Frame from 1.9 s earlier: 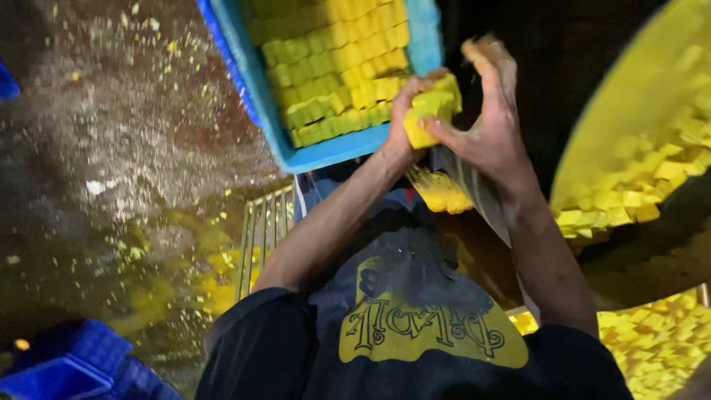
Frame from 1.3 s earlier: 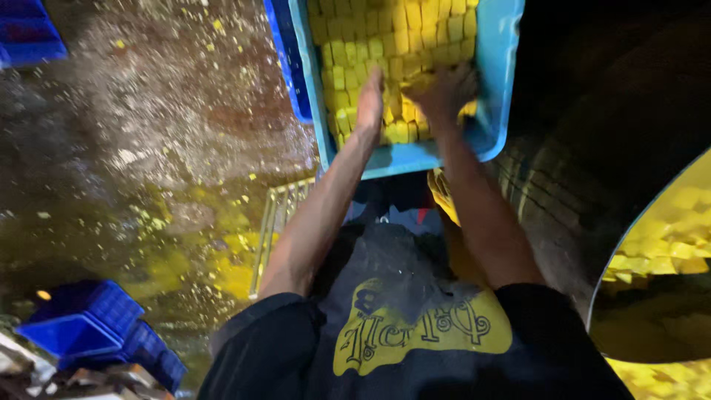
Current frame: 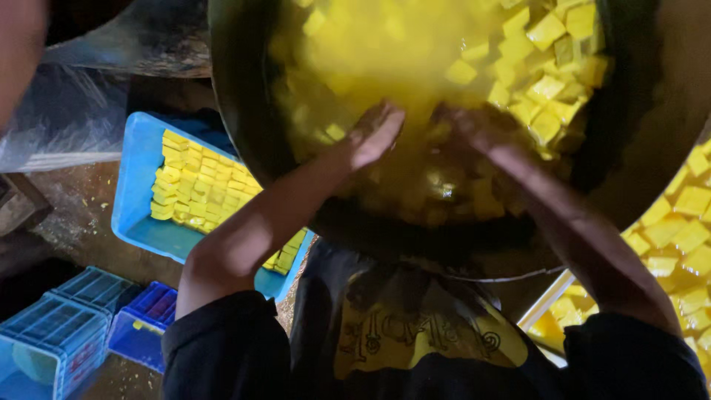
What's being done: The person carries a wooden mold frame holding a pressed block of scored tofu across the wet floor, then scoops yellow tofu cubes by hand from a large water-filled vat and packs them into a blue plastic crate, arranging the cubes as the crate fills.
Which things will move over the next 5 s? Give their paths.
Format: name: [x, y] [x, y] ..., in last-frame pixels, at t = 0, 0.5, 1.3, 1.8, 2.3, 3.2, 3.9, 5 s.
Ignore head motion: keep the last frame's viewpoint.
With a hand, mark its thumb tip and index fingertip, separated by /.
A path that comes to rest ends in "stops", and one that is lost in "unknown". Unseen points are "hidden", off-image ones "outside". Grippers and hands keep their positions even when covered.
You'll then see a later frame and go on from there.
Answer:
stack of yellow tofu cubes: hidden hidden [430, 48] hidden hidden [273, 236] [271, 246] hidden
left hand: [400, 132]/[404, 121] [407, 38]/[403, 18] [406, 10]/outside unknown
right hand: [436, 130]/[437, 127] outside [440, 29]/[435, 20] [449, 81]/[444, 65] [348, 126]/[358, 118] [248, 276]/[228, 243] [247, 243]/[249, 216] [423, 84]/[424, 85]

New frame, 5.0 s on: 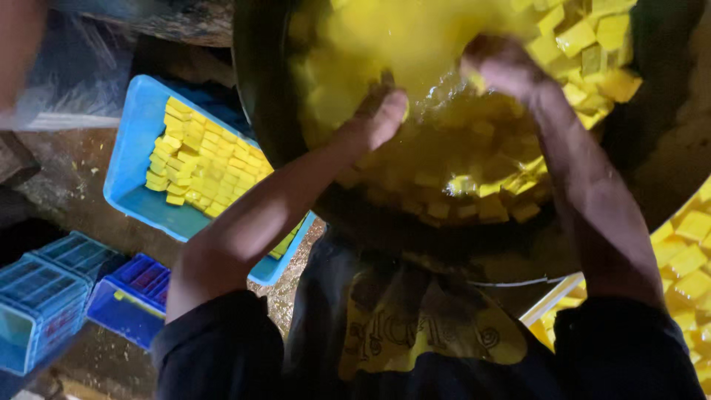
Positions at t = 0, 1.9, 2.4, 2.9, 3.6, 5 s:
stack of yellow tofu cubes: [398, 106] hidden [235, 146] [272, 195] [235, 228] hidden
right hand: [448, 64]/[449, 66] [369, 163]/[364, 143] [369, 144]/[362, 115] [246, 224]/[224, 191] [227, 237]/[226, 202] [480, 91]/[474, 73]

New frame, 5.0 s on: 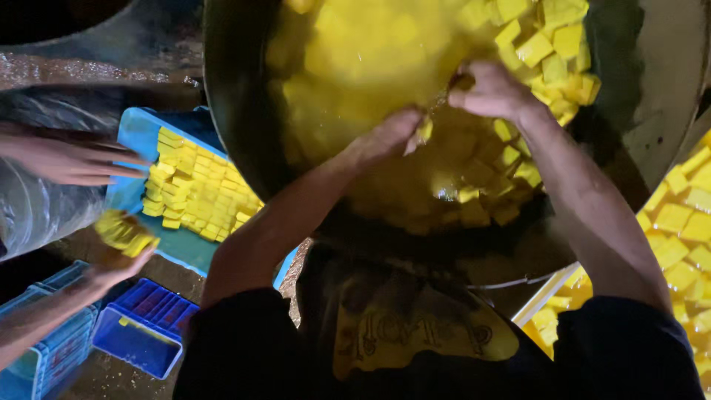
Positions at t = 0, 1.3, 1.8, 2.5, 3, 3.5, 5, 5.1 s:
stack of yellow tofu cubes: [423, 130] [428, 59] [348, 94] [220, 150] [261, 205] [249, 205] hidden hidden
stack of yellow tofu cubes: hidden hidden hidden hidden hidden hidden [420, 111] [409, 68]
left hand: [428, 125]/[434, 129] [399, 24]/[423, 10] unknown
right hand: [448, 99]/[442, 83] [444, 61]/[442, 51] [438, 89]/[433, 82] [329, 174]/[320, 150] [245, 234]/[222, 195] [237, 209]/[236, 178] [445, 77]/[441, 78] [442, 36]/[441, 39]

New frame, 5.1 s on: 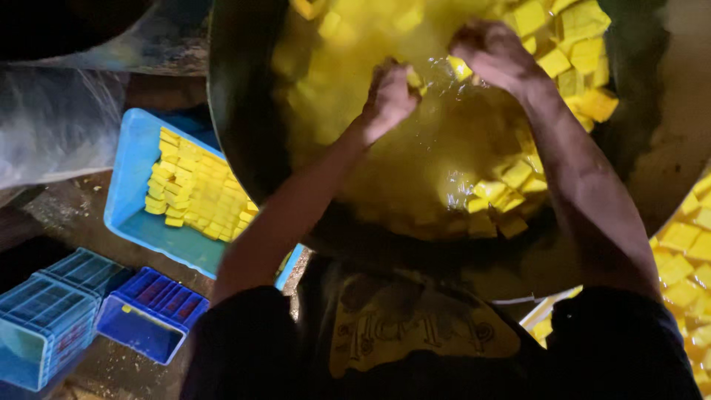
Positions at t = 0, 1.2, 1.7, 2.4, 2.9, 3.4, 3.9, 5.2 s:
stack of yellow tofu cubes: [412, 78] [415, 70] [339, 112] [221, 177] [264, 221] [229, 195] hidden hidden
left hand: [428, 83]/[418, 74] [392, 32]/[411, 26] unknown
right hand: [448, 48]/[446, 50] [421, 48]/[423, 40] [378, 110]/[379, 93] [302, 188]/[294, 167] [252, 251]/[225, 215] [211, 213]/[218, 185] [226, 209]/[221, 182] [436, 61]/[445, 60]

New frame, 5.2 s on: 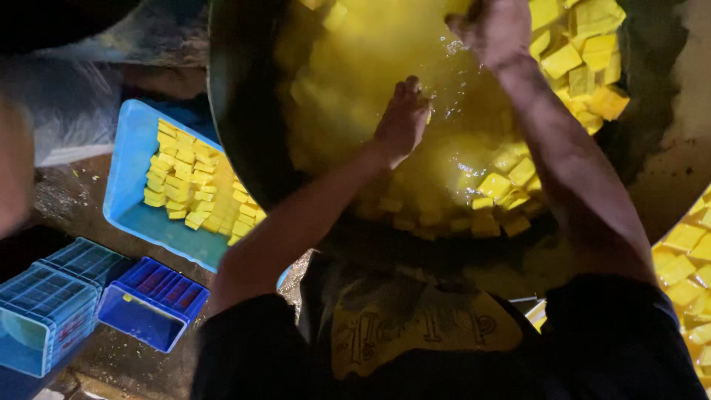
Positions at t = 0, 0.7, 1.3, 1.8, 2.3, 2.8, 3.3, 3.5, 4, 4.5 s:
stack of yellow tofu cubes: [427, 111] [413, 56] [352, 37] [316, 103] [285, 158] [259, 205] [225, 216] [225, 227] hidden hidden
left hand: [425, 115]/[425, 109] [422, 29]/[435, 24] [317, 21]/[346, 8] unknown
right hand: [448, 36]/[458, 35] [446, 61]/[460, 51] [395, 62]/[398, 39] [342, 100]/[351, 95] [330, 161]/[319, 139] [244, 236]/[232, 208] [198, 242]/[206, 228] [206, 247]/[201, 217] [260, 250]/[244, 231] [467, 175]/[465, 158]

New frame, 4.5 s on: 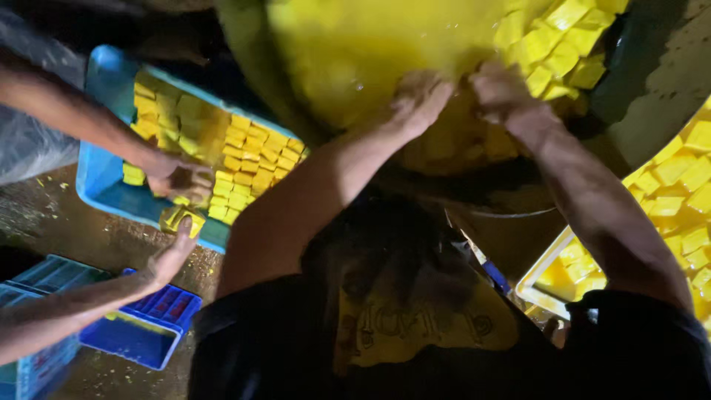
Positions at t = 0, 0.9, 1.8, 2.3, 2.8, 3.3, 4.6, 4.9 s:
stack of yellow tofu cubes: hidden [384, 33] outside outside [252, 22] [258, 106] [217, 130] hidden
left hand: [433, 93]/[442, 76] [393, 4]/[398, 7] outside unknown
right hand: [468, 102]/[465, 82] outside outside outside [335, 53]/[342, 39] [226, 131]/[209, 104] [154, 144]/[157, 119] [229, 174]/[218, 147]

